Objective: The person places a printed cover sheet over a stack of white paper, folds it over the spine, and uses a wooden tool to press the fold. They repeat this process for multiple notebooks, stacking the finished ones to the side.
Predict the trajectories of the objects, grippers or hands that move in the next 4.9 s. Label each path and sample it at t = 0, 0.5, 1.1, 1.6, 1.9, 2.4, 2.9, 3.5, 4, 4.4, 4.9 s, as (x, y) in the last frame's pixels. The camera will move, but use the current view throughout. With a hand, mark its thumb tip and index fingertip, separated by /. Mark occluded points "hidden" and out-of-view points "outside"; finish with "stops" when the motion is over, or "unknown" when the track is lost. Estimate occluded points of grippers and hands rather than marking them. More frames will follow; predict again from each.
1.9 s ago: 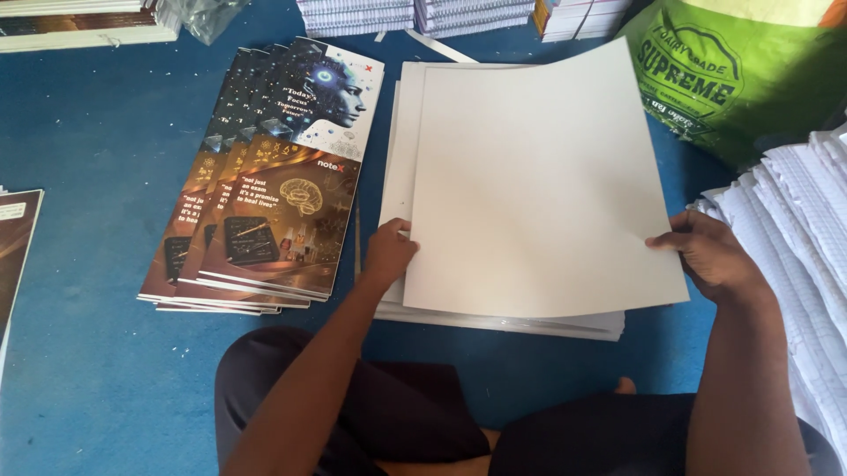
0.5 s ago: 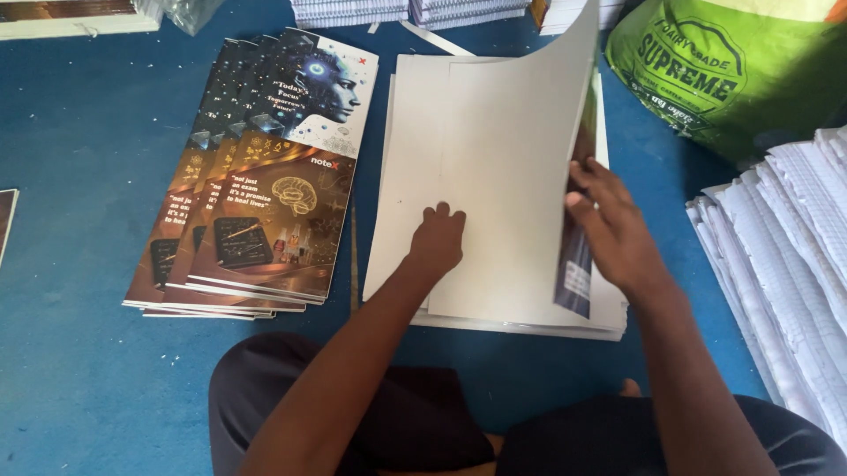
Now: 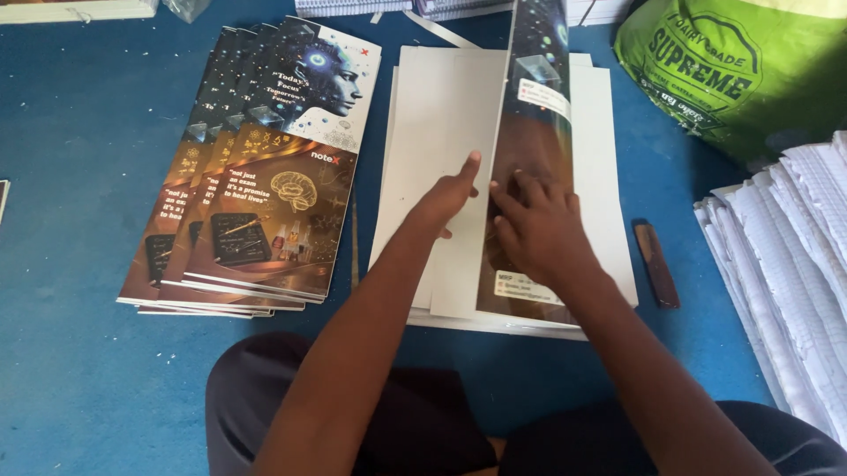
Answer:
printed notebook cover sheet: (527, 165) (511, 163) (506, 169) (505, 174) (505, 180) (504, 183) stops
left hand: (477, 163)/(472, 193) (481, 170)/(453, 194) (473, 185)/(447, 200) (460, 189)/(444, 199) (456, 205)/(436, 197) (443, 202)/(435, 197) (445, 203)/(436, 199) (458, 202)/(459, 192) (472, 231)/(465, 200) (478, 240)/(464, 197) (479, 239)/(490, 190)
right hand: (500, 222)/(495, 184) (513, 183)/(516, 151) (519, 171)/(546, 131) (510, 180)/(542, 138) (504, 187)/(536, 142) (501, 187)/(531, 143) (499, 189)/(529, 146) (500, 193)/(528, 153) (497, 196)/(523, 161) (492, 204)/(522, 167) (559, 191)/(569, 176)

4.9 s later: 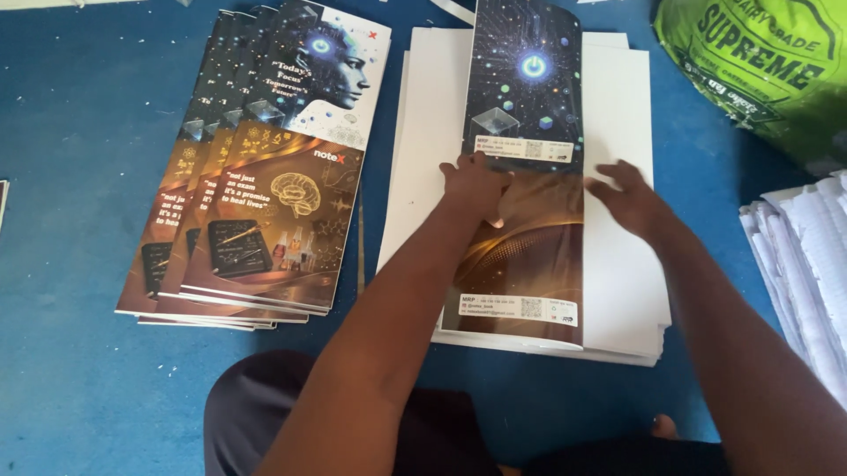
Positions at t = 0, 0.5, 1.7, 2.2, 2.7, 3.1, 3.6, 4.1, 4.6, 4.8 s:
printed notebook cover sheet: (521, 175) (512, 178) (517, 182) (522, 191) (525, 208) (528, 211) (525, 207) (524, 195) (522, 183) (522, 170)
wooden creasing tool: (690, 275) (690, 276) (576, 188) (575, 135) (579, 92) (585, 72) (581, 71) (572, 125) (573, 154) (573, 152)
left hand: (496, 229)/(509, 177) (487, 229)/(503, 176) (496, 218)/(507, 182) (508, 211)/(507, 183) (511, 209)/(509, 197) (506, 227)/(512, 201) (500, 237)/(512, 201) (502, 227)/(511, 184) (498, 229)/(510, 176) (503, 219)/(510, 167)
right hand: (584, 180)/(595, 162) (679, 279)/(705, 251) (584, 200)/(567, 176) (590, 152)/(576, 126) (590, 115)/(593, 83) (594, 90)/(604, 62) (589, 94)/(597, 65) (587, 143)/(582, 114) (586, 169)/(580, 139) (590, 164)/(580, 136)

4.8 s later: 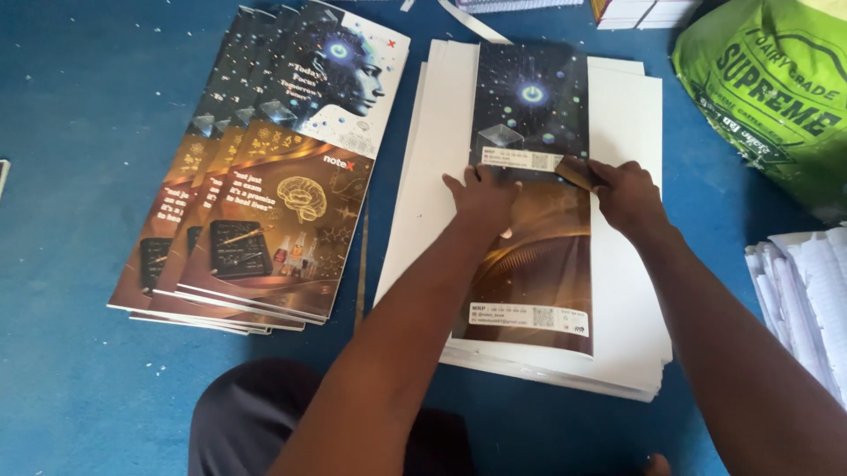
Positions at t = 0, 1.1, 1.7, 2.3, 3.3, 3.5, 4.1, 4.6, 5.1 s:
printed notebook cover sheet: (529, 189) (526, 185) (524, 176) (522, 176) (509, 185) (510, 185) (513, 182) (505, 171) (508, 138)
wooden creasing tool: (588, 178) (588, 256) (599, 323) (603, 353) (705, 304) (703, 304) (741, 336) stops
left hand: (507, 236)/(517, 185) (502, 232)/(513, 177) (498, 224)/(511, 173) (496, 225)/(510, 172) (483, 226)/(488, 170) (479, 219)/(469, 186) (496, 274)/(478, 232) (539, 271)/(526, 204) (485, 219)/(485, 177)
right hand: (597, 189)/(590, 160) (589, 260)/(577, 235) (582, 309)/(564, 286) (577, 330)/(556, 309) (681, 277)/(688, 261) (678, 282)/(694, 261) (567, 251)/(560, 260) (580, 225)/(536, 245) (561, 241)/(543, 265)

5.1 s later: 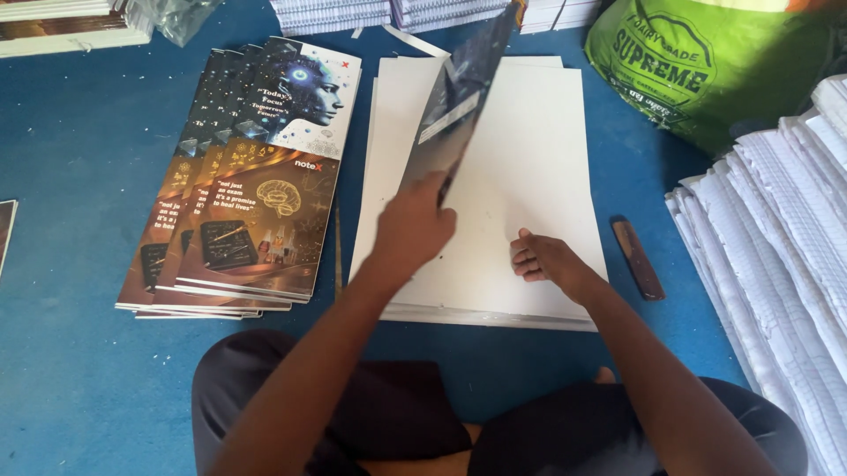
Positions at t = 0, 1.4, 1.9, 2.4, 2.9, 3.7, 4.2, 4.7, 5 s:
printed notebook cover sheet: (454, 139) (281, 175) stops
printed notebook cover sheet: (476, 178) (476, 178) (476, 178) (482, 181) (488, 177) (510, 181) (525, 188) (507, 178) (494, 173)
left hand: (444, 212)/(440, 176) (218, 217)/(215, 189) (357, 230)/(348, 213) (377, 250)/(361, 229) (368, 246)/(358, 237) (383, 212)/(383, 206) (409, 205)/(411, 196) (432, 193)/(425, 215) (459, 194)/(426, 223)
right hand: (522, 228)/(511, 254) (528, 239)/(521, 253) (574, 241)/(623, 231) (586, 250)/(613, 244) (603, 240)/(619, 234) (630, 232)/(635, 217) (634, 211)/(636, 206) (517, 226)/(528, 221) (497, 243)/(490, 230)

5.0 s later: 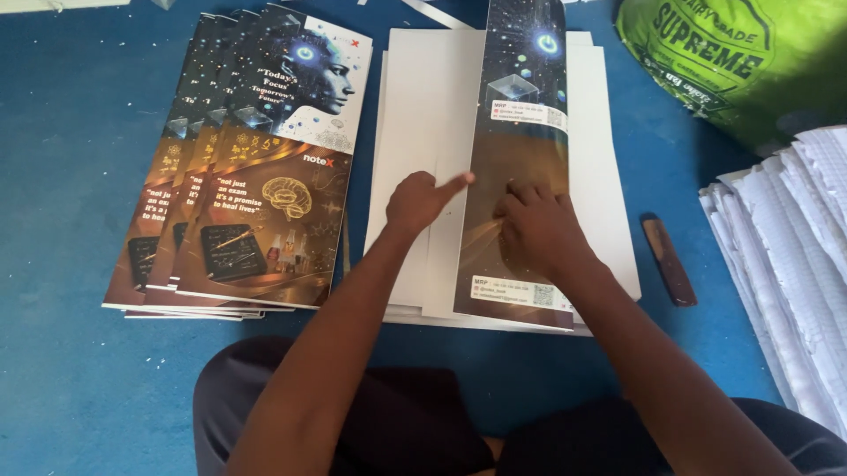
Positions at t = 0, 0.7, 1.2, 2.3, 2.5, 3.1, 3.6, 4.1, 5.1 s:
printed notebook cover sheet: (516, 159) (510, 164) (501, 170) (502, 175) (502, 175) (501, 177) (501, 175) (496, 175) (491, 174)
wooden creasing tool: (668, 259) (668, 259) (668, 259) (668, 259) (668, 259) (668, 259) (668, 259) (668, 259) (614, 188)
left hand: (469, 177)/(432, 207) (473, 195)/(437, 205) (460, 197)/(438, 194) (458, 203)/(442, 192) (458, 202)/(443, 193) (451, 201)/(442, 190) (463, 194)/(463, 185) (480, 233)/(466, 166) (473, 232)/(478, 175)
right hand: (508, 231)/(502, 217) (524, 173)/(550, 129) (504, 184)/(535, 137) (504, 191)/(535, 144) (501, 191)/(532, 144) (499, 197)/(529, 146) (497, 200)/(524, 161) (517, 181)/(520, 171) (614, 196)/(613, 183)

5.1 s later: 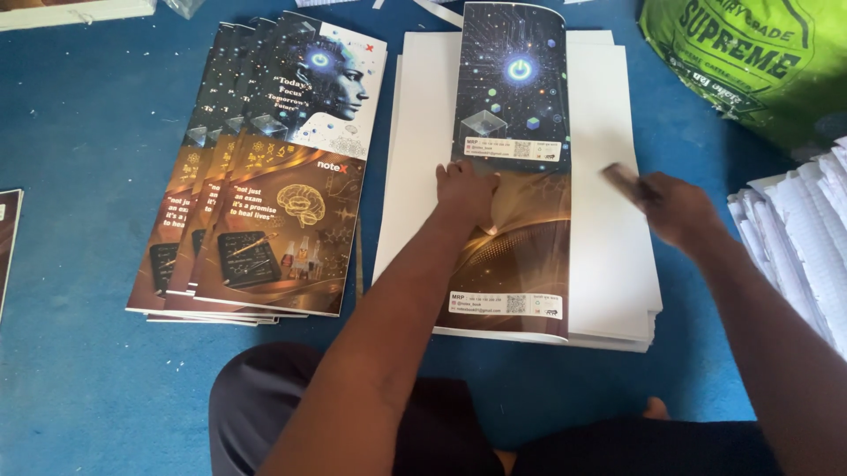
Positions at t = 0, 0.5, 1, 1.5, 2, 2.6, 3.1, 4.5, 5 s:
printed notebook cover sheet: (510, 175) (511, 177) (508, 188) (511, 206) (513, 215) (511, 208) (508, 184) (509, 171) (503, 162)
wooden creasing tool: (638, 192) (555, 205) (566, 153) (571, 108) (581, 74) (568, 100) (565, 169) (564, 312) (570, 322)
left hand: (491, 233)/(496, 176) (493, 238)/(497, 176) (491, 249)/(495, 186) (495, 260)/(496, 193) (495, 273)/(499, 207) (497, 262)/(498, 196) (496, 238)/(496, 179) (488, 225)/(492, 166) (486, 219)/(488, 160)
right hand: (638, 197)/(637, 183) (573, 212)/(551, 188) (579, 168)/(564, 144) (585, 123)/(578, 96) (585, 89)/(591, 61) (577, 117)/(569, 90) (572, 182)/(559, 155) (583, 309)/(553, 293) (582, 321)/(551, 307)

